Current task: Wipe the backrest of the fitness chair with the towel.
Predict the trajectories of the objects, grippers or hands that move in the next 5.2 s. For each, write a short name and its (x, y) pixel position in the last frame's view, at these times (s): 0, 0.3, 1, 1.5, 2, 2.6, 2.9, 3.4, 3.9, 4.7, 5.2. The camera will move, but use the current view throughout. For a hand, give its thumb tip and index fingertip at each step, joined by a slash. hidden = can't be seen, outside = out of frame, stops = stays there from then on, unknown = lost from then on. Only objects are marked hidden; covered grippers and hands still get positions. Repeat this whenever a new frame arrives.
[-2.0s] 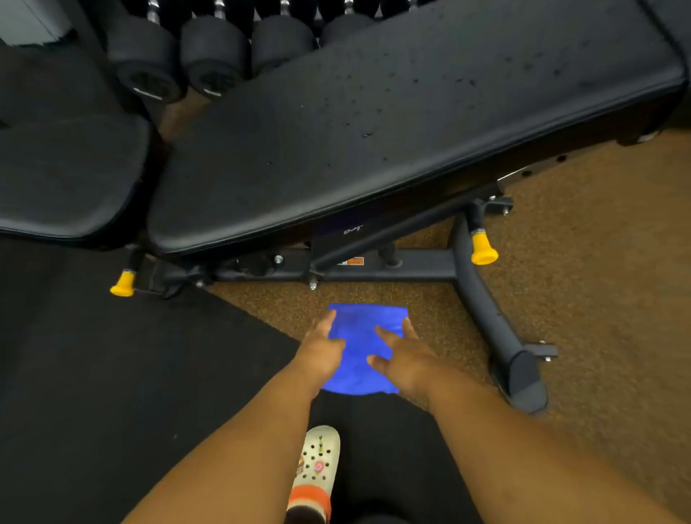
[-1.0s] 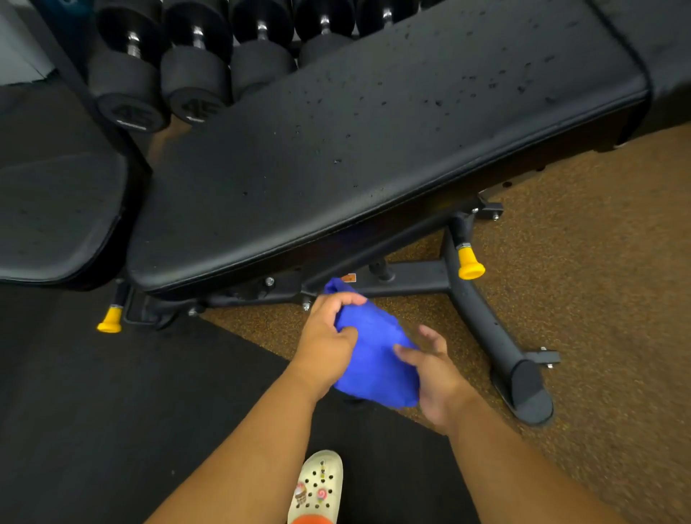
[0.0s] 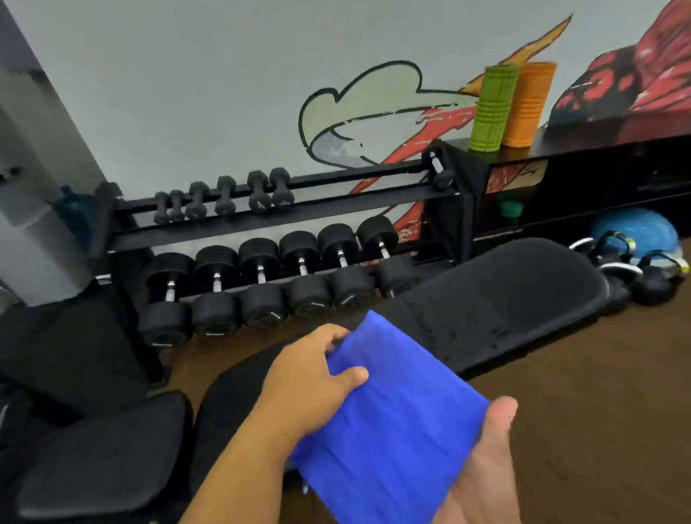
blue towel: (391, 423) (397, 351) (587, 327) (597, 249) (561, 227) (558, 262) (565, 257) (551, 295) (542, 290) (567, 274) (584, 277)
left hand: (366, 362)/(358, 335) (395, 322)/(378, 274) (453, 319)/(439, 298) (482, 291)/(478, 273) (479, 297)/(467, 278) (484, 318)/(469, 286) (483, 318)/(467, 286) (482, 318)/(468, 286) (480, 320)/(465, 285) (482, 317)/(465, 284) (484, 311)/(463, 285)
right hand: (500, 371)/(379, 356) (402, 328)/(369, 322) (587, 330)/(583, 322) (603, 254)/(593, 205) (578, 241)/(553, 202) (545, 279)/(524, 252) (545, 280)/(516, 250) (501, 319)/(495, 284) (496, 300)/(487, 278) (518, 280)/(518, 259) (554, 265)/(568, 248)

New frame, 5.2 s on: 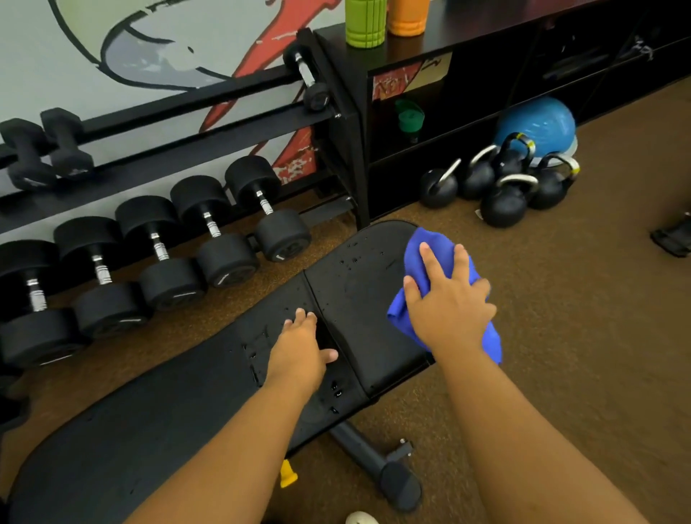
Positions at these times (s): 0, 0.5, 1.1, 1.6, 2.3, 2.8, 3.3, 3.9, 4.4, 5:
blue towel: (443, 296) (441, 314) (454, 291) (457, 304) (386, 382) (440, 328) (452, 298) (399, 240) (410, 241) (365, 257)
left hand: (330, 349)/(307, 307) (331, 349)/(310, 308) (331, 348)/(311, 292) stops
right hand: (409, 279)/(429, 246) (428, 291)/(460, 261) (438, 254)/(434, 250) (438, 265)/(443, 256) (383, 350)/(437, 355) (429, 309)/(481, 298) (435, 263)/(440, 251) (361, 217)/(371, 233) (379, 221)/(380, 227) (307, 272)/(311, 257)

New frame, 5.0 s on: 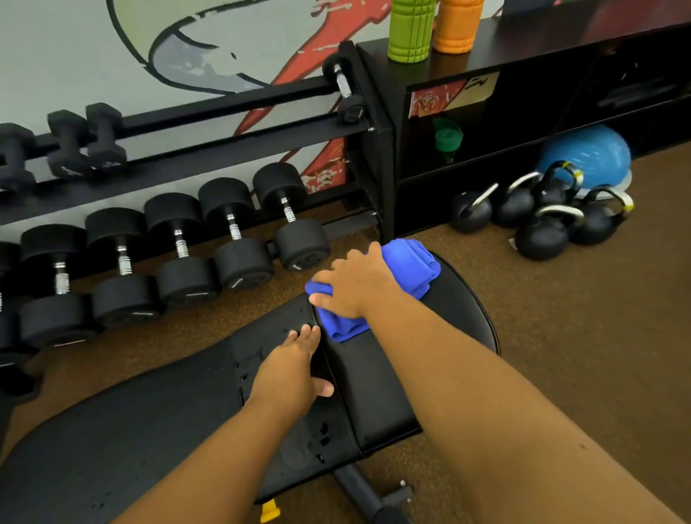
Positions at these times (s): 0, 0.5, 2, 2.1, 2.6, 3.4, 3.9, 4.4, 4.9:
blue towel: (378, 284) (388, 282) (413, 354) (419, 365) (424, 385) (460, 370) (377, 300) (403, 272) (438, 301)
right hand: (311, 294)/(320, 276) (321, 282)/(336, 271) (346, 386)/(334, 359) (359, 403)/(350, 381) (354, 418)/(347, 380) (398, 366)/(397, 333) (312, 310)/(314, 278) (333, 267)/(360, 262) (378, 281)/(397, 249)

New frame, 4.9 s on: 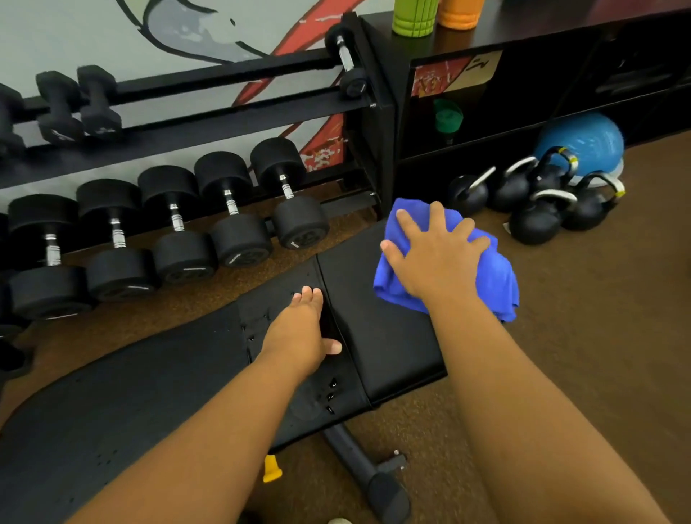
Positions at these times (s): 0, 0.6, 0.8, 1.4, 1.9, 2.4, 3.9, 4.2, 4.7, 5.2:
blue towel: (445, 263) (410, 295) (365, 354) (341, 297) (328, 280) (332, 283) (347, 336) (367, 374) (360, 384) (360, 373)
left hand: (335, 341)/(315, 280) (260, 344)/(245, 303) (233, 363)/(222, 313) (221, 403)/(220, 362) (243, 404)/(227, 356) stops
right hand: (387, 242)/(405, 213) (351, 281)/(351, 257) (298, 370)/(299, 348) (284, 310)/(282, 277) (268, 291)/(273, 262) (278, 297)/(272, 270) (290, 361)/(280, 331) (321, 421)/(316, 396) (309, 428)/(305, 405) (282, 406)/(323, 403)

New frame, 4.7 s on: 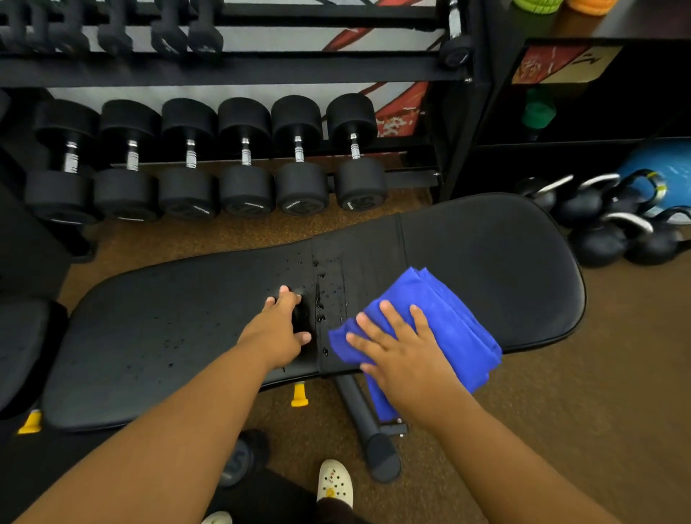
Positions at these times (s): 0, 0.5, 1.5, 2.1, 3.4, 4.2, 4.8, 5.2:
blue towel: (419, 339) (425, 329) (381, 299) (374, 251) (368, 277) (381, 345) (401, 336) (396, 367)
left hand: (305, 333)/(298, 288) (304, 333)/(296, 287) (306, 331)/(296, 286) (303, 333)/(298, 290) (305, 334)/(293, 289) (275, 326)/(285, 284) (274, 330)/(287, 287) (269, 330)/(284, 287)
right hand: (368, 364)/(360, 345) (350, 337)/(382, 346) (337, 303)/(322, 268) (331, 243)/(330, 220) (329, 279)/(310, 254) (339, 355)/(306, 342) (373, 340)/(339, 328) (362, 383)/(332, 382)

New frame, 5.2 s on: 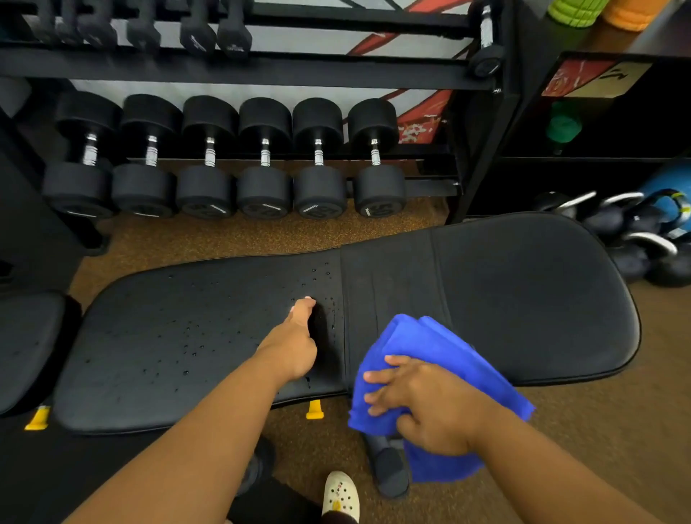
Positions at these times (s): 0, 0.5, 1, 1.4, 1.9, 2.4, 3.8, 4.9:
blue towel: (435, 394) (408, 409) (413, 359) (396, 349) (396, 346) (407, 336) (435, 320) (412, 328)
left hand: (295, 343)/(310, 297) (302, 341)/(317, 299) (303, 340)/(317, 297) (301, 340)/(317, 298) (298, 334)/(317, 299) (298, 333)/(317, 298) (282, 344)/(274, 311) (312, 354)/(299, 311)
right hand: (400, 409)/(363, 404) (374, 428)/(346, 433) (377, 406)/(353, 393) (344, 343)/(378, 289) (355, 344)/(347, 295) (374, 337)/(359, 301) (382, 341)/(363, 324) (360, 324)/(334, 305)

